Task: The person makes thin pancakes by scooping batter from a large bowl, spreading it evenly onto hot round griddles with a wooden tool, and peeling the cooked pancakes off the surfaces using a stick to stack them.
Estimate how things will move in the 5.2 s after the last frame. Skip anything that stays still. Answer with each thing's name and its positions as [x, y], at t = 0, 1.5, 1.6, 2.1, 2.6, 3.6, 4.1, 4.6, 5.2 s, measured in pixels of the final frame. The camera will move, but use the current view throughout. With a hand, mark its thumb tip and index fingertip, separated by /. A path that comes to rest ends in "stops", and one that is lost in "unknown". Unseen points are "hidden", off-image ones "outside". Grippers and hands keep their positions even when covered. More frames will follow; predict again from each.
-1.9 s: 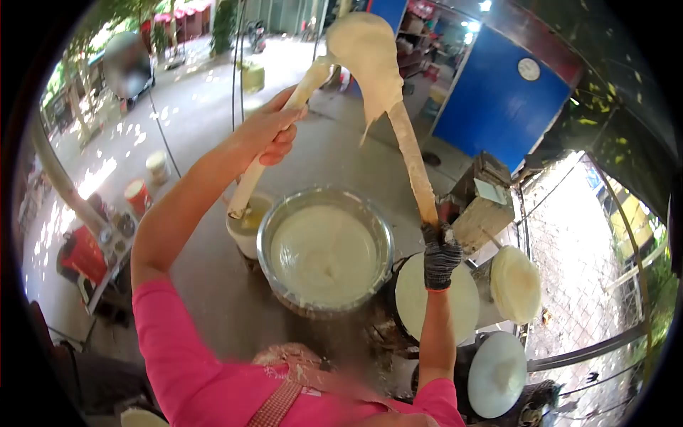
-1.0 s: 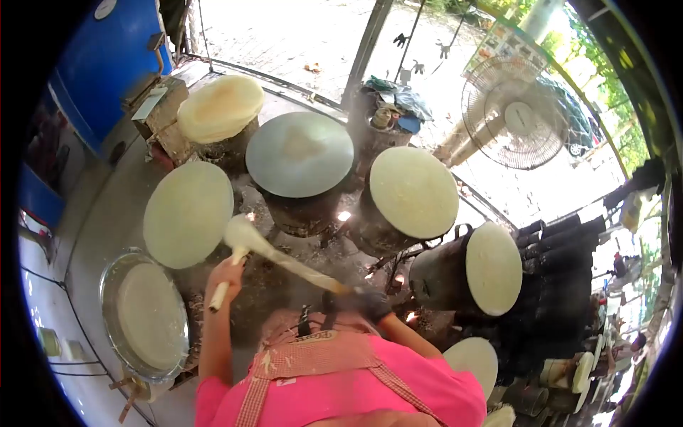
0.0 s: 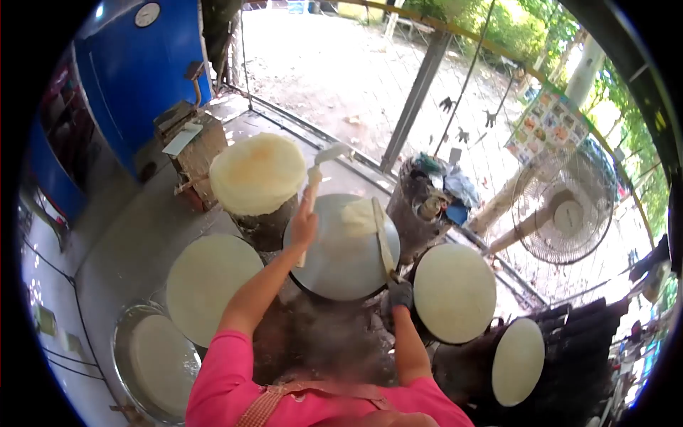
metal ladle with batter-coated handle: [313, 192] [277, 305] [275, 312] [276, 339] [273, 350] [274, 364] [252, 374] [227, 391] [238, 393]
long flat wooden spatula: [383, 240] [348, 244] [360, 242] [364, 215] [343, 237] [357, 261] [384, 294] [341, 315] [341, 295]
left hand: [311, 214]/[306, 190] [281, 331]/[272, 310] [282, 339]/[270, 319] [289, 361]/[274, 343] [285, 370]/[268, 354] [290, 384]/[271, 370] [262, 399]/[249, 382] [235, 413]/[227, 396] [239, 415]/[242, 422]
right hand: [390, 273]/[386, 275] [381, 271]/[379, 266] [395, 266]/[391, 262] [390, 234]/[388, 236] [383, 247]/[381, 248] [407, 253]/[405, 254] [443, 287]/[445, 289] [353, 353]/[359, 347] [345, 327]/[350, 326]

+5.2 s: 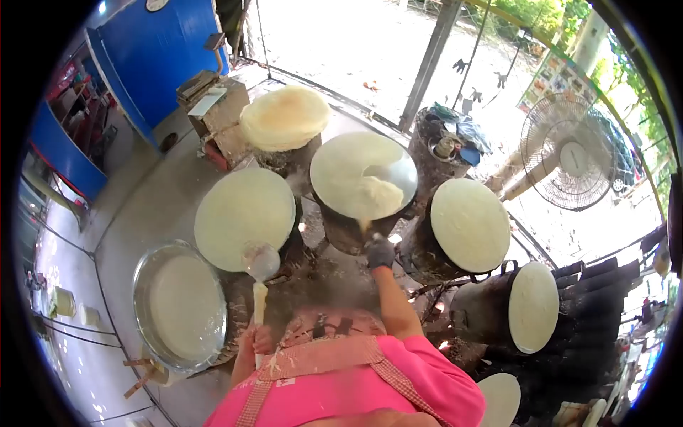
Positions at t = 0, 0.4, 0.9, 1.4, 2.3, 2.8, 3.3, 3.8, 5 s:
metal ladle with batter-coated handle: [259, 299] [283, 291] [305, 284] [286, 280] [315, 200] [314, 219] [343, 268] [384, 299] [375, 300]
long flat wooden spatula: [364, 213] [368, 223] [410, 174] [420, 180] [395, 183] [365, 203] [442, 228] [518, 246] [493, 164]
left hand: [257, 325]/[259, 332] [279, 312]/[284, 305] [307, 306]/[304, 293] [291, 300]/[291, 295] [315, 207]/[311, 214] [320, 227]/[321, 230] [330, 274]/[338, 276] [376, 303]/[390, 306] [369, 309]/[376, 311]
right hand: [367, 245]/[372, 245] [391, 244]/[392, 242] [414, 200]/[419, 204] [411, 208]/[408, 210] [421, 215]/[422, 212] [396, 249]/[400, 237] [439, 268]/[444, 267] [506, 287]/[509, 293] [514, 204]/[516, 202]

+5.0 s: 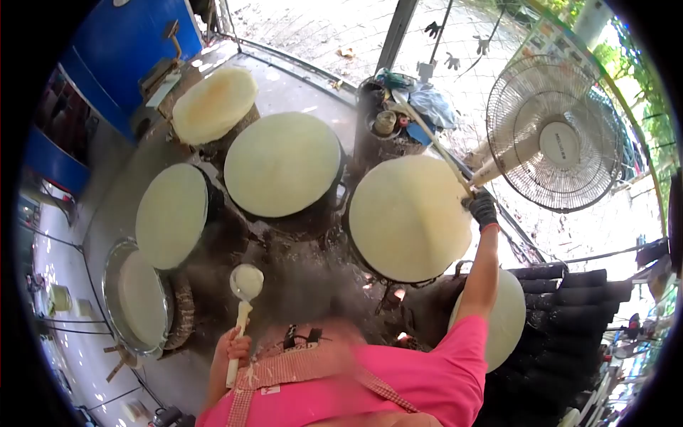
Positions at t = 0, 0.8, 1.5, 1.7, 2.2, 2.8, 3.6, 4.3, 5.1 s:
metal ladle with batter-coated handle: [242, 318] [166, 325] [155, 297] [155, 297] [145, 284] [145, 284] [143, 339] [74, 339] [93, 327]
long flat wooden spatula: [438, 146] [229, 84] [146, 109] [152, 134] [258, 66] [238, 70] [132, 310] [95, 299] [134, 306]
thin round pancake: [411, 218] [245, 186] [192, 58] [208, 91] [212, 104] stops
left hand: [237, 327]/[239, 331] [166, 330]/[164, 339] [156, 304]/[155, 300] [156, 308]/[156, 308] [147, 296]/[145, 291] [145, 290]/[144, 296] [140, 330]/[143, 328] [71, 336]/[73, 335] [100, 340]/[101, 342]
right hand: [464, 201]/[469, 197] [289, 97]/[300, 87] [185, 81]/[187, 78] [182, 120]/[184, 114] [261, 96]/[263, 100] [244, 105]/[247, 105] [129, 291]/[130, 285] [113, 308]/[115, 301] [177, 342]/[179, 341]

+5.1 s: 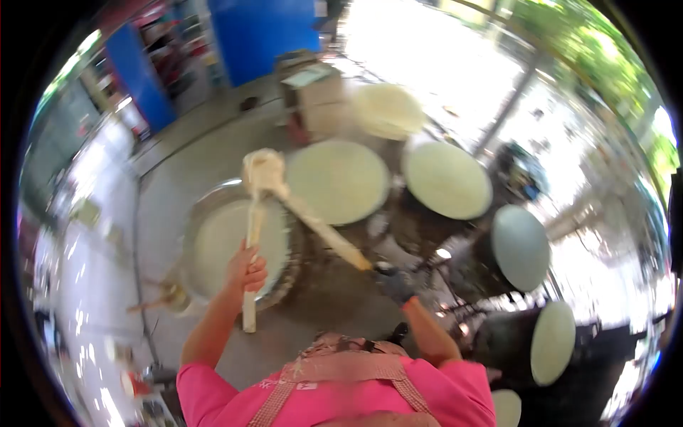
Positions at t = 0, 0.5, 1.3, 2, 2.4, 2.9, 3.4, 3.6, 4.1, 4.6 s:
metal ladle with batter-coated handle: [254, 226] [512, 256] [546, 199] [480, 224] [482, 229] [470, 246] [451, 257] [448, 258] [442, 262] [427, 256]
long flat wooden spatula: [323, 232] [524, 312] [555, 263] [544, 260] [527, 254] [535, 249] [536, 235] [520, 258] [525, 261] [528, 298]
left hand: [254, 247]/[255, 250] [508, 253]/[516, 260] [535, 212]/[543, 199] [470, 233]/[476, 220] [471, 241]/[478, 225] [467, 265]/[465, 247] [450, 276]/[446, 259] [447, 277]/[443, 261] [444, 282]/[437, 264] [423, 273]/[421, 255]
right hand: [375, 281]/[375, 282] [512, 362]/[514, 365] [539, 279]/[538, 280] [526, 280]/[529, 277] [523, 287]/[524, 281] [543, 281]/[539, 280] [544, 266]/[541, 265] [539, 282]/[536, 283] [548, 283]/[546, 286] [554, 325]/[551, 326]

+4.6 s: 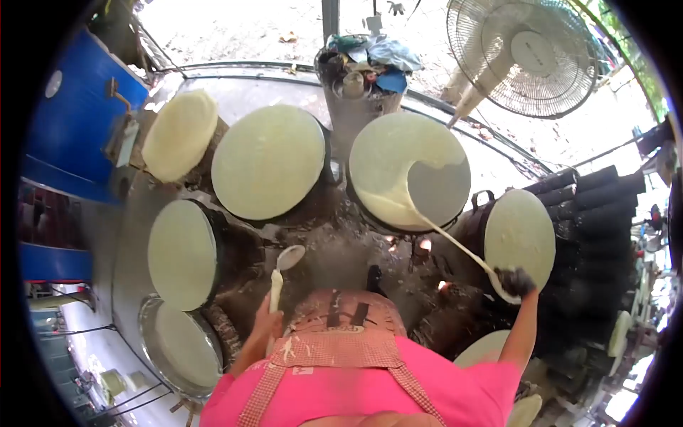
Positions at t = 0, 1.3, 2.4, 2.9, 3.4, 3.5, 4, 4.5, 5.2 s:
metal ladle with batter-coated handle: [276, 290] [272, 308] [280, 288] [302, 246] [384, 217] [370, 225] [333, 296] [361, 412] outside
long flat wooden spatula: [448, 237] [447, 216] [415, 197] [443, 216] [413, 222] [409, 216] [442, 278] outside outside
left hand: [281, 315]/[273, 292] [267, 330]/[275, 318] [272, 303]/[272, 311] [296, 251]/[295, 262] [388, 220]/[380, 221] [375, 229]/[367, 236] [315, 305]/[299, 317] [353, 407]/[356, 416] outside
right hand: [502, 259]/[500, 258] [432, 261]/[437, 260] [422, 252]/[421, 249] [456, 242]/[458, 242] [423, 269]/[426, 268] [414, 277]/[417, 276] [428, 319]/[434, 314] outside outside

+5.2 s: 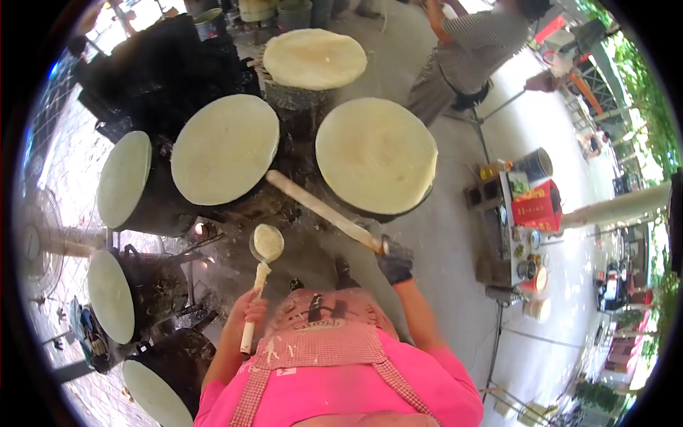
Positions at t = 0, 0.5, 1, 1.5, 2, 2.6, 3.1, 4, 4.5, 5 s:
metal ladle with batter-coated handle: [259, 283] [285, 294] [242, 283] [217, 282] [232, 279] [310, 387] outside outside outside [372, 292]
long flat wooden spatula: [326, 211] [386, 108] [361, 17] outside [381, 44] [183, 282] outside outside outside [400, 236]
thin round pancake: [376, 156] [389, 123] [408, 47] [318, 33] [314, 58] stops
left hand: [255, 287]/[250, 302] [283, 304]/[282, 317] [241, 292]/[241, 301] [219, 291]/[221, 302] [233, 289]/[234, 282] [307, 386]/[312, 384] outside outside outside [370, 297]/[378, 288]
right hand: [378, 252]/[386, 237] [427, 122]/[434, 121] [417, 15]/[422, 11] [373, 24]/[375, 28] [364, 74]/[367, 79] [221, 237]/[223, 236] outside outside [392, 421]/[389, 418] [460, 242]/[462, 236]

